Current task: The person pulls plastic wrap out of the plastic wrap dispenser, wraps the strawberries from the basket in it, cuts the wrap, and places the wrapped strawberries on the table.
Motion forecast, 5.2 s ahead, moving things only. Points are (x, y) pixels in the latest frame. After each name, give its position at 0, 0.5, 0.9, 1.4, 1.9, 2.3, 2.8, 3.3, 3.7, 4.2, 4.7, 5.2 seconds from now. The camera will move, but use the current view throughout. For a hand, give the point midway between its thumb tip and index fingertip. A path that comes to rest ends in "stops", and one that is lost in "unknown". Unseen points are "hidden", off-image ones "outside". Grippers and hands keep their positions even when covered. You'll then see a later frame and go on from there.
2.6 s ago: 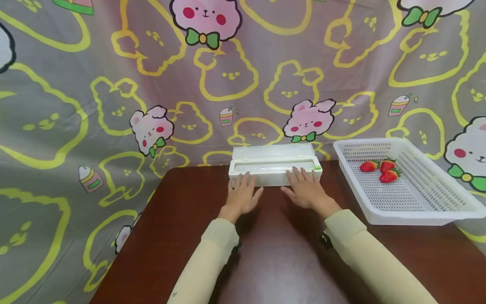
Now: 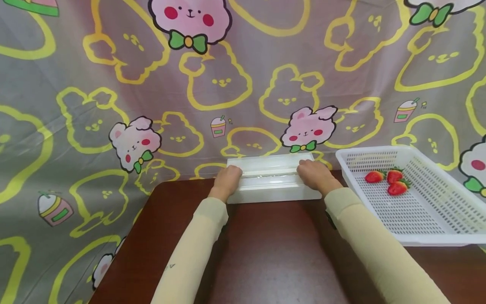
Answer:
clear plastic wrap sheet: (270, 177) (270, 177) (270, 177) (270, 178) (270, 179) (271, 180) (271, 181) (272, 183) (273, 186) (274, 193) (275, 197) (277, 204)
white dispenser's hinged cutter lid: (270, 170) (270, 169) (270, 170) (270, 171) (270, 172) (270, 174) (271, 174) (272, 175) (275, 180) stops
left hand: (236, 179) (237, 177) (236, 178) (235, 179) (231, 185) (230, 186) (227, 189) (226, 190) (224, 196) (224, 206) (226, 212) (225, 223)
right hand: (303, 174) (303, 173) (303, 174) (305, 175) (308, 178) (310, 181) (314, 187) (316, 189) (320, 197) (318, 207) (325, 222) (332, 230)

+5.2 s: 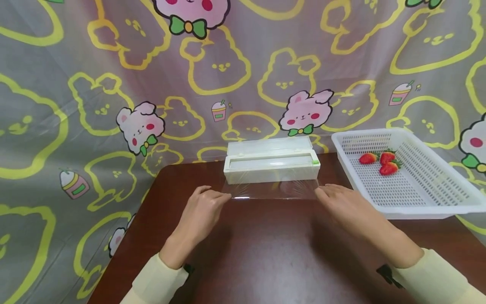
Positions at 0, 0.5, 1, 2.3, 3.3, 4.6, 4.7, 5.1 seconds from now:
clear plastic wrap sheet: (273, 183) (273, 187) (274, 192) (275, 196) (275, 210) (277, 214) stops
left hand: (226, 200) (225, 208) (226, 219) (224, 224) (232, 253) (236, 263) stops
right hand: (323, 205) (323, 207) (329, 216) (333, 225) (324, 250) (325, 263) stops

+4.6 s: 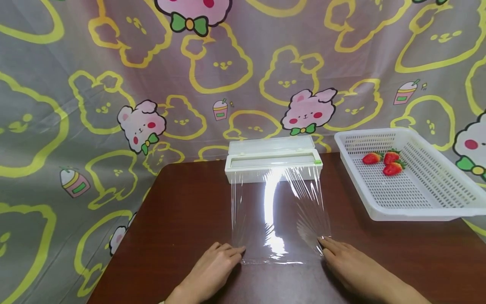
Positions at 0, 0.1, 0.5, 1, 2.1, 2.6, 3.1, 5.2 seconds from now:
left hand: (236, 263) (237, 263) (239, 264) (240, 267) (264, 214) stops
right hand: (327, 265) (326, 264) (326, 265) (331, 263) (291, 202) (293, 202) (292, 200) (366, 166)

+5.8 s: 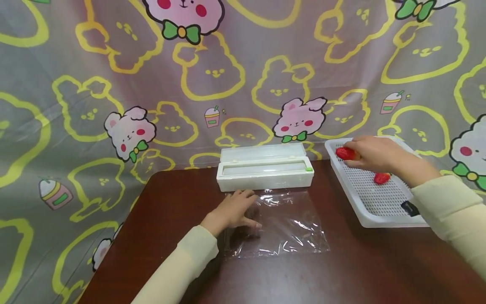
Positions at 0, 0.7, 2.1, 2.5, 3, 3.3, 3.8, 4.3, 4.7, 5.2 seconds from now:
clear plastic wrap sheet: (275, 222) (275, 222) (275, 222) (275, 222) (273, 219) (274, 218) (273, 215) stops
red strawberry: (347, 154) (288, 203) (276, 223) stops
left hand: (261, 212) (278, 206) (271, 228) (266, 228) (238, 254) (233, 252) (232, 244) (231, 227) (231, 221) (233, 222)
right hand: (347, 160) (291, 207) (278, 227) (280, 222) (321, 245) (327, 244) (325, 239) (322, 223) (318, 218) (317, 220)

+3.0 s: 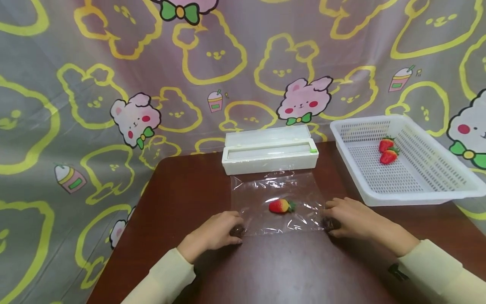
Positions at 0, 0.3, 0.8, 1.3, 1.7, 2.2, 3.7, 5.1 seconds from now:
left hand: (244, 235) (239, 233) (237, 226) (236, 209) (237, 204) (238, 205) (261, 212) (240, 214)
right hand: (325, 226) (330, 225) (328, 220) (325, 205) (322, 200) (321, 202) (298, 210) (319, 211)

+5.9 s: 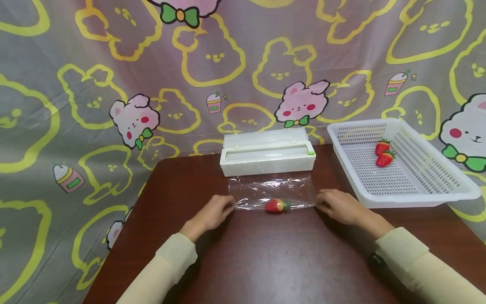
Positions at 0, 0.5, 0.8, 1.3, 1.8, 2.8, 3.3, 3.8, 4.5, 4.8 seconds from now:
red strawberry: (276, 206) (275, 201) (273, 197) (271, 193) stops
left hand: (234, 208) (233, 202) (233, 195) (234, 193) (233, 189) (245, 195) (235, 197) (231, 199) (236, 200) (241, 197)
right hand: (317, 208) (317, 201) (315, 194) (313, 190) (309, 184) (295, 197) (308, 199) (310, 198) (309, 194) (310, 182)

